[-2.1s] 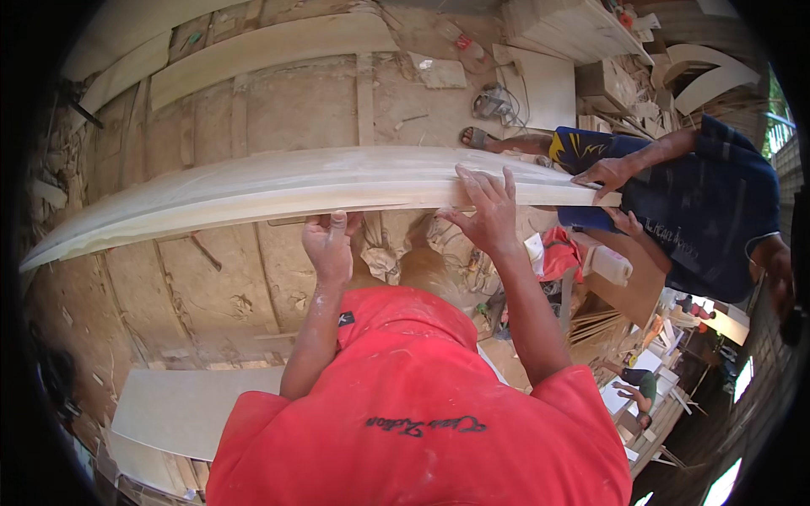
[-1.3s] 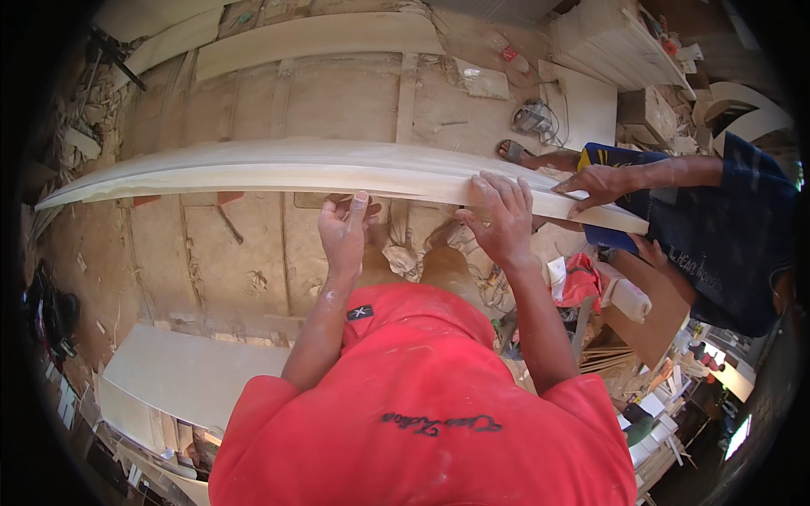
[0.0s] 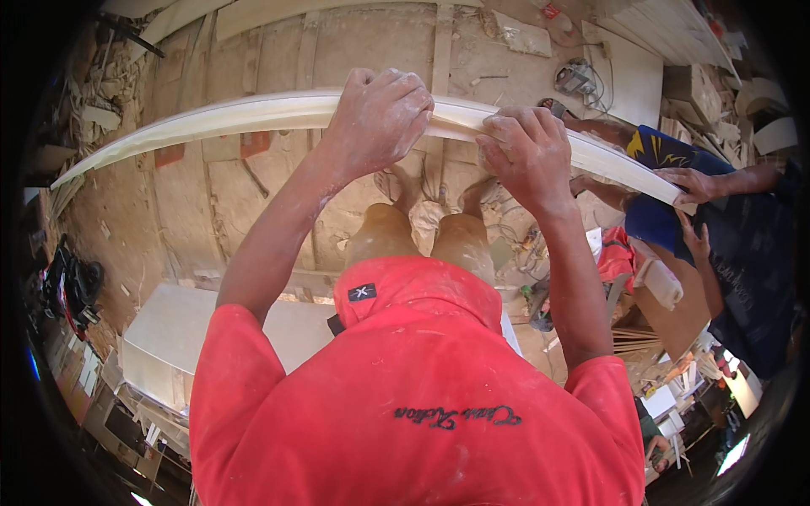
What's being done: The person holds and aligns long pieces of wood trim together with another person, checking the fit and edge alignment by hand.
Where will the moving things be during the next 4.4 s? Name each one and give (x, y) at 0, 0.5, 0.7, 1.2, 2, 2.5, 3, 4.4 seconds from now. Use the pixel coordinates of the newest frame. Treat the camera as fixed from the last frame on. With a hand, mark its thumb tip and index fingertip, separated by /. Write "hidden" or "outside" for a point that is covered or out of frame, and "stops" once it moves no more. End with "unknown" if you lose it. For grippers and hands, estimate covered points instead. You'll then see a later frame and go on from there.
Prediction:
long white-edged wooden panel: (411, 114) (408, 114) (413, 114) (395, 103) (374, 87) (368, 93) (371, 99) (429, 101)
thin wood trim strip: (443, 132) (444, 131) (446, 131) (427, 129) (418, 118) (409, 127) (417, 130) (467, 121)
left hand: (422, 112)/(422, 108) (420, 109)/(421, 105) (422, 111)/(419, 105) (479, 150)/(473, 139) (481, 134)/(477, 115) (476, 134)/(472, 123) (483, 145)/(469, 126) (472, 117)/(456, 109)
right hand: (495, 134)/(498, 127) (497, 123)/(500, 121) (498, 120)/(500, 119) (504, 121)/(505, 118) (512, 114)/(511, 106) (508, 123)/(506, 111) (510, 124)/(509, 113) (516, 130)/(504, 127)

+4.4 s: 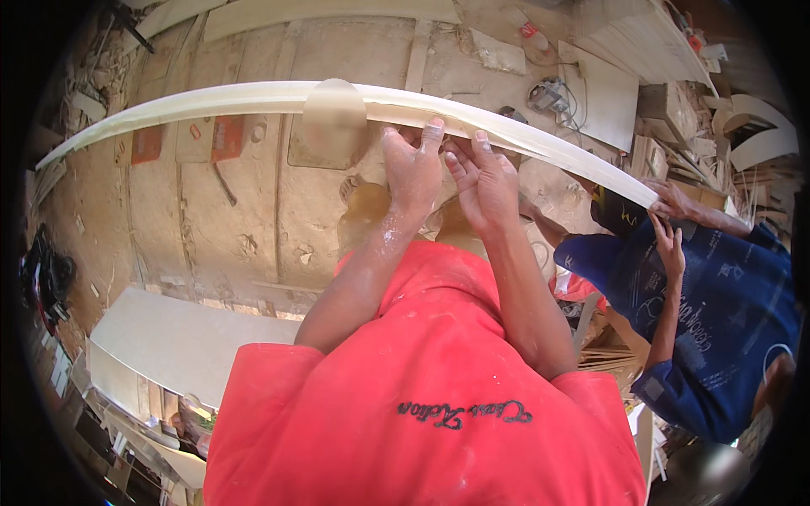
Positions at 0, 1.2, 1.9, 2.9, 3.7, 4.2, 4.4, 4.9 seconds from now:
long white-edged wooden panel: (392, 104) (312, 90) (334, 104) (299, 89) (288, 91) (255, 82) (252, 80) (226, 77)
thin wood trim strip: (430, 124) (324, 109) (320, 117) (258, 109) (212, 108) (164, 117) (168, 116) (141, 122)
left hand: (434, 120)/(420, 112) (204, 122)/(212, 114) (199, 116)/(206, 115) (196, 112)/(205, 108) (198, 111)/(209, 103) (160, 119)/(174, 113) (155, 119)/(167, 114) (121, 135)/(137, 128)
right hand: (481, 134)/(469, 132) (484, 140)/(489, 127) (440, 155)/(454, 148) (314, 87)/(319, 83) (229, 87)/(238, 84) (165, 104)/(169, 91) (169, 99)/(175, 93) (121, 115)/(127, 98)

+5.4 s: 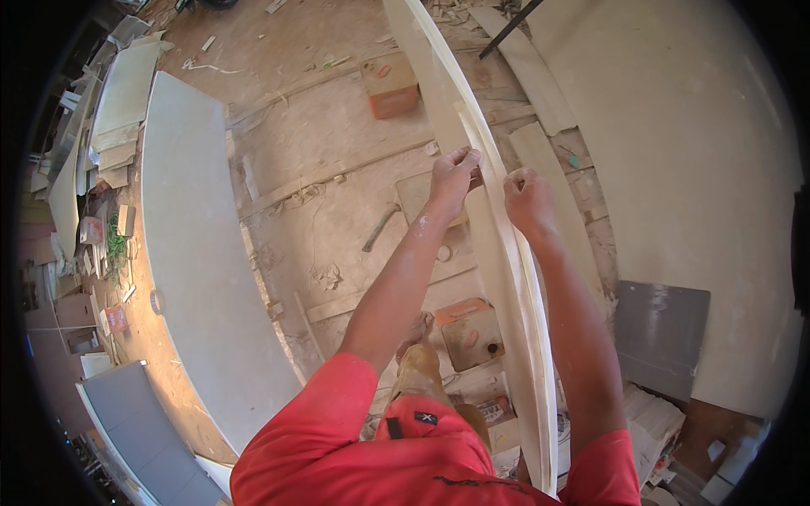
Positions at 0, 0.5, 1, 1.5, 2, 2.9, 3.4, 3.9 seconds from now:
long white-edged wooden panel: (506, 215) (511, 227) (500, 273) (508, 380) stops
thin wood trim strip: (511, 253) (515, 263) (519, 311) (525, 434) (531, 459) stops
left hand: (476, 152)/(480, 153) (474, 151)/(476, 151) (465, 150)/(471, 148) (511, 406)/(508, 391) (535, 471)/(532, 461) (536, 466)/(533, 462) stops
right hand: (510, 181)/(511, 184) (509, 183)/(509, 185) (528, 209)/(531, 207) (521, 475)/(514, 467) (536, 483)/(534, 478) (536, 481)/(539, 477) stops

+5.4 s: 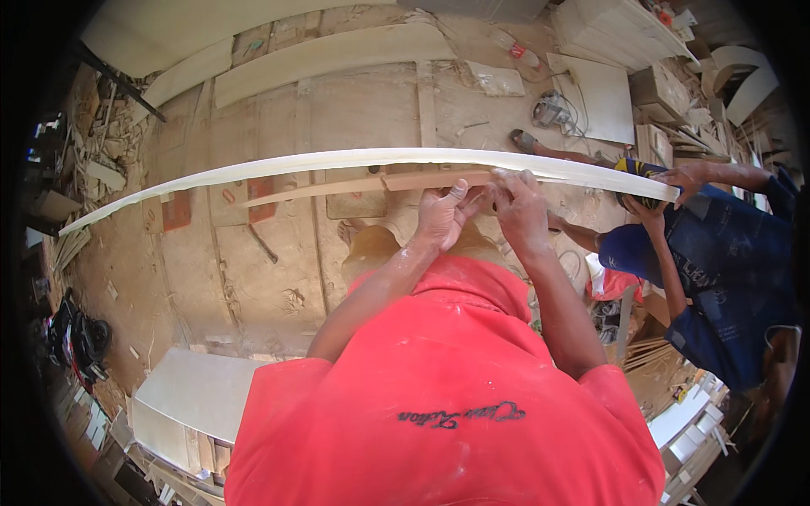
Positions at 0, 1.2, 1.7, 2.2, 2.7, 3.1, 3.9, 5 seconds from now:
thin wood trim strip: (424, 181) (464, 181) (468, 186) (469, 186) (467, 189) (469, 190) (461, 187) (461, 188)
left hand: (462, 178)/(465, 167) (459, 184)/(483, 175) (462, 187)/(490, 182) (464, 188)/(483, 186) (465, 193)/(485, 190) (462, 195)/(484, 190) (462, 194)/(478, 183) (472, 194)/(489, 184)
right hand: (494, 188)/(496, 173) (496, 177)/(492, 180) (497, 175)/(496, 184) (500, 176)/(498, 183) (496, 176)/(497, 185) (491, 178)/(491, 187) (522, 203)/(490, 173) (527, 207)/(508, 175)

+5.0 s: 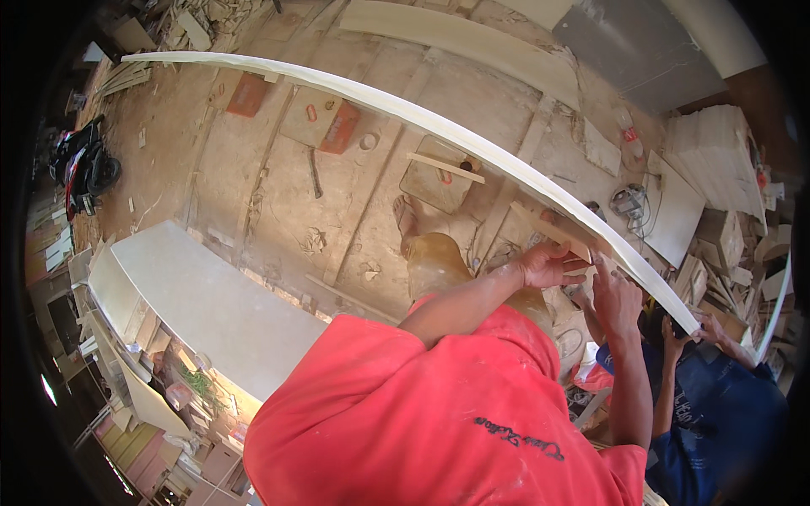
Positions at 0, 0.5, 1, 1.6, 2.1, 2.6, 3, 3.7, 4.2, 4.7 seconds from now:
thin wood trim strip: (557, 234) (569, 239) (565, 236) (567, 243) (562, 237) (564, 238) (564, 237) (535, 236) (510, 214) (508, 212)
left hand: (566, 245)/(581, 243) (563, 242)/(579, 242) (560, 237)/(579, 245) (559, 239)/(577, 244) (562, 240)/(580, 248) (560, 241)/(578, 249) (563, 239)/(578, 248) (513, 225)/(525, 223) (497, 206)/(495, 203) (494, 202)/(484, 193)
right hand: (599, 279)/(600, 246) (589, 275)/(599, 257) (586, 258)/(583, 255) (589, 236)/(586, 246) (596, 240)/(590, 248) (571, 245)/(583, 240) (575, 247)/(584, 240) (584, 258)/(585, 252) (590, 250)/(587, 245) (592, 248)/(589, 242)

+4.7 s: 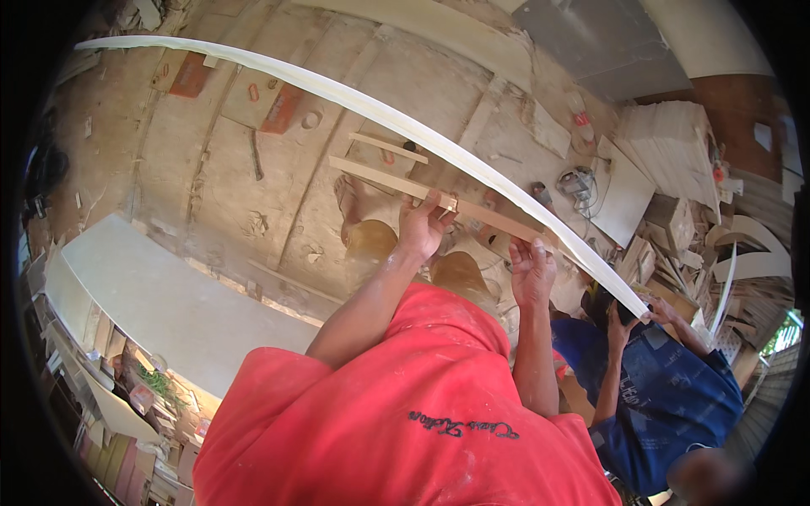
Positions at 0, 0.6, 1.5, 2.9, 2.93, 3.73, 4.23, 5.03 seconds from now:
thin wood trim strip: (451, 204) (450, 220) (467, 241) (506, 269) (507, 270) (522, 288) (522, 284) (536, 284)
left hand: (436, 194)/(426, 183) (422, 205)/(421, 195) (434, 220)/(454, 221) (497, 263)/(519, 269) (497, 262)/(519, 271) (514, 278)/(526, 288) (512, 273)/(525, 295) (519, 276)/(531, 290)
right hand: (537, 242)/(534, 234) (497, 237)/(493, 230) (522, 241)/(499, 240) (528, 268)/(506, 257) (528, 275)/(513, 262) (519, 314)/(527, 302) (500, 311)/(494, 303) (515, 310)/(532, 312)

